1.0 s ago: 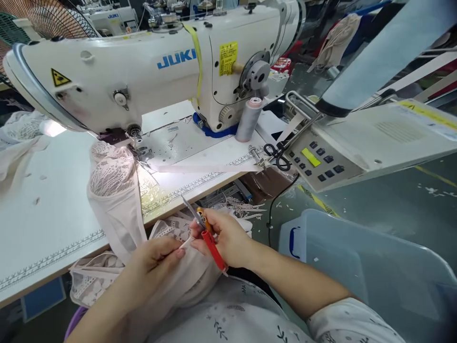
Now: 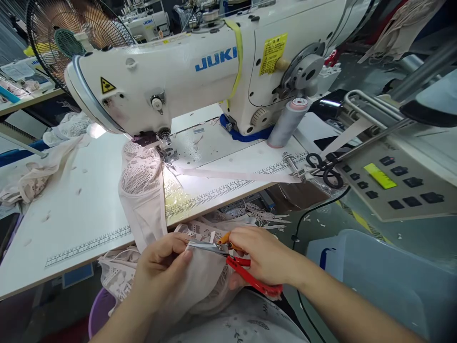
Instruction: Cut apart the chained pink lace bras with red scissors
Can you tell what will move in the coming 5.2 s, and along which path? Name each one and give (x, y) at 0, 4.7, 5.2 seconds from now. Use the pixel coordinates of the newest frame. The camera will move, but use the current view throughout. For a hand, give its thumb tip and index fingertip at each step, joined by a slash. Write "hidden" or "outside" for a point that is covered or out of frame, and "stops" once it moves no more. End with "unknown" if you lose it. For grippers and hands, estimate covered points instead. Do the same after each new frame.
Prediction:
red and orange scissors: (232, 256) (190, 332) (157, 319)
pink lace bra: hidden outside (106, 309)
right hand: (235, 264)/(245, 257) (198, 342)/(197, 327) (182, 321)/(171, 315)

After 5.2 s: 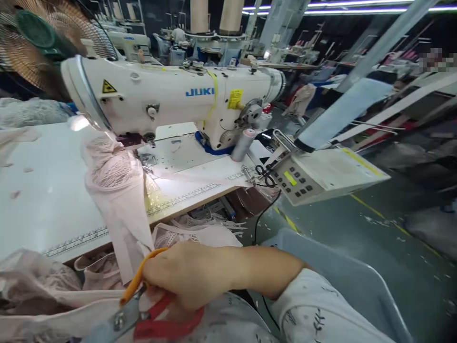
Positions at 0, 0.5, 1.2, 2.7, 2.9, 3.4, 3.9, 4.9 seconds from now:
red and orange scissors: (139, 310) (161, 255) (145, 242) (184, 270) (182, 281) (168, 288) (176, 264) (248, 216)
pink lace bra: (79, 310) (159, 302) (167, 290) (146, 306) (140, 313) (136, 320) (145, 320) (168, 309)
right hand: (165, 307)/(155, 301) (171, 267)/(174, 258) (158, 251)/(167, 237) (179, 301)/(195, 277) (179, 313)/(201, 288) (165, 317)/(191, 301) (158, 302)/(172, 285) (229, 228)/(234, 231)

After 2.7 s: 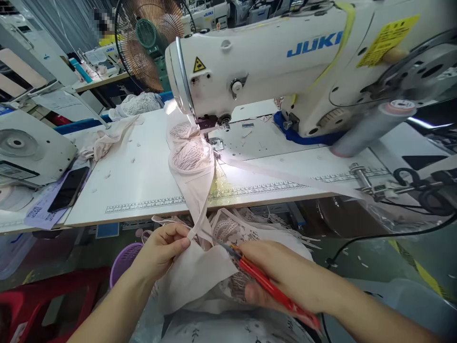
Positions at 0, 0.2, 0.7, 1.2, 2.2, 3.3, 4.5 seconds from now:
red and orange scissors: (246, 265) (241, 273) (227, 272) (239, 256) (357, 238) (231, 284) (223, 234)
pink lace bra: (207, 276) (202, 279) (198, 282) (207, 289) (223, 288) (203, 305) (186, 314)
left hand: (192, 241)/(190, 241) (192, 241)/(190, 243) (191, 241)/(187, 247) (201, 265)/(196, 258) (200, 285)/(203, 280) (188, 281)/(195, 290) (188, 253)/(171, 216)
right hand: (238, 292)/(258, 278) (236, 301)/(263, 291) (222, 296)/(251, 299) (219, 282)/(233, 273) (312, 241)/(320, 248) (227, 292)/(236, 285) (201, 252)/(207, 245)

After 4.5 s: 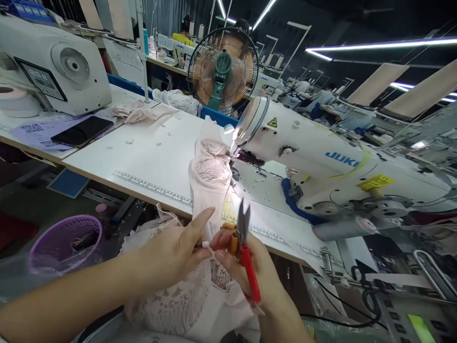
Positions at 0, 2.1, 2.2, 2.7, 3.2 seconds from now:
red and orange scissors: (241, 248) (222, 271) (225, 268) (229, 291) (226, 277)
pink lace bra: (193, 300) (185, 298) (183, 299) (176, 307) (182, 320)
left hand: (208, 249)/(215, 212) (200, 255)/(189, 257) (200, 255)/(188, 258) (191, 256)/(183, 260) (191, 275)/(183, 281)
right hand: (216, 253)/(220, 251) (212, 277)/(229, 285) (214, 275)/(231, 283) (215, 300)/(240, 298) (215, 295)/(246, 285)

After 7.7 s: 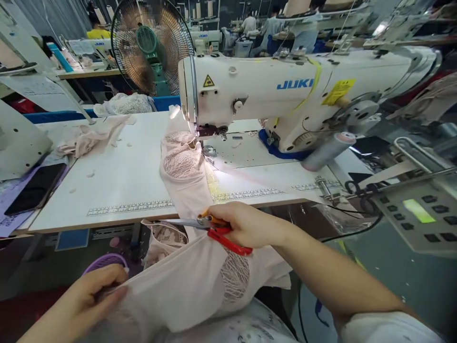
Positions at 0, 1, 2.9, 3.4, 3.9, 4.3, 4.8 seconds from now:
red and orange scissors: (211, 226) (181, 220) (228, 279) (310, 243) (233, 269) (249, 272) (258, 277)
pink lace bra: (200, 281) (215, 274) (304, 332) (245, 267) (237, 308) (207, 294) (198, 298)
left hand: (127, 286)/(119, 300) (190, 245)/(178, 251) unknown
right hand: (220, 235)/(222, 232) (192, 234)/(203, 223) (220, 309)/(228, 293) (291, 240)/(319, 243) (239, 287)/(259, 275) (257, 278)/(269, 273) (252, 280)/(263, 287)

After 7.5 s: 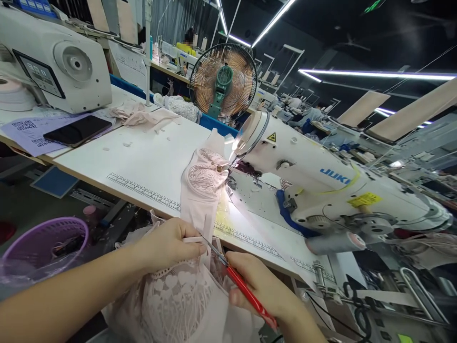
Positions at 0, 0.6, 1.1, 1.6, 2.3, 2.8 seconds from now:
red and orange scissors: (230, 270) (232, 263) (227, 271) (226, 273) (238, 265) (235, 272)
pink lace bra: (182, 300) (178, 301) (178, 299) (180, 299) (185, 299) (184, 311)
left hand: (208, 248)/(191, 258) (207, 247)/(190, 251) (205, 251)/(187, 252) (204, 252)/(186, 254) (201, 252)/(191, 259) (198, 266)/(196, 275)
right hand: (229, 300)/(237, 282) (218, 288)/(247, 274) (221, 299)/(230, 286) (215, 288)/(233, 289) (226, 276)/(246, 278) (223, 295)/(256, 283)

